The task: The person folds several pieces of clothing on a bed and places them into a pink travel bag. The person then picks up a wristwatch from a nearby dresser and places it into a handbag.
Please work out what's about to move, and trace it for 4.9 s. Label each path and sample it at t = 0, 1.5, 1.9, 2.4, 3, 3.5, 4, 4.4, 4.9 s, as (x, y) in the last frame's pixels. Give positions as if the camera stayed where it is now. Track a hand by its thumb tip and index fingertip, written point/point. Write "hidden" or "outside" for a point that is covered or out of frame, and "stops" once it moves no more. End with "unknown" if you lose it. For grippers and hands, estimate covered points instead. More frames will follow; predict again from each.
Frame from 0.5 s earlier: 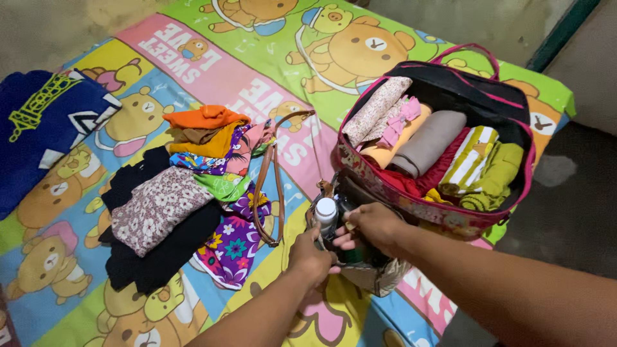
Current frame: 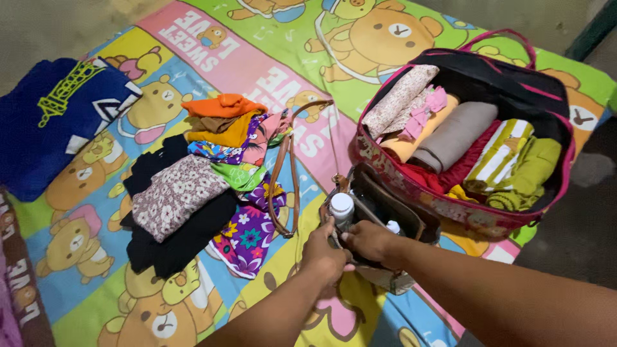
beige handbag with brown strap: (378, 236) (384, 234) (377, 235) (377, 234) (373, 235) (361, 234) (358, 199) (358, 199) hidden
thin metal hairpin: hidden hidden hidden hidden hidden (444, 255) (500, 204) outside outside
left hand: (348, 256)/(333, 216) (348, 253)/(335, 214) (343, 259)/(332, 218) (346, 257)/(335, 217) (348, 257)/(339, 222) (420, 238)/(420, 244) (490, 166)/(492, 170) outside/(616, 76) outside
right hand: (343, 237)/(344, 247) (369, 256)/(355, 260) (342, 264)/(342, 268) (338, 244)/(330, 245) (367, 250)/(355, 250) (435, 231)/(423, 226) (499, 178)/(489, 182) outside/(600, 122) outside

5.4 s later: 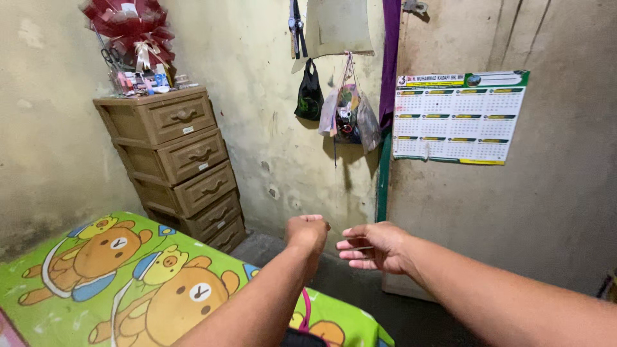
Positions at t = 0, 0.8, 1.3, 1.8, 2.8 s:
thin metal hairpin: (361, 250) (344, 188) (323, 183) (290, 165) (218, 148)
left hand: (327, 225)/(323, 221) (315, 181)/(311, 182) (298, 175)/(293, 175) (274, 171)/(269, 171) (214, 160)/(213, 159)
right hand: (349, 233)/(345, 236) (334, 178)/(331, 181) (314, 173)/(311, 177) (284, 162)/(283, 165) (212, 146)/(211, 148)

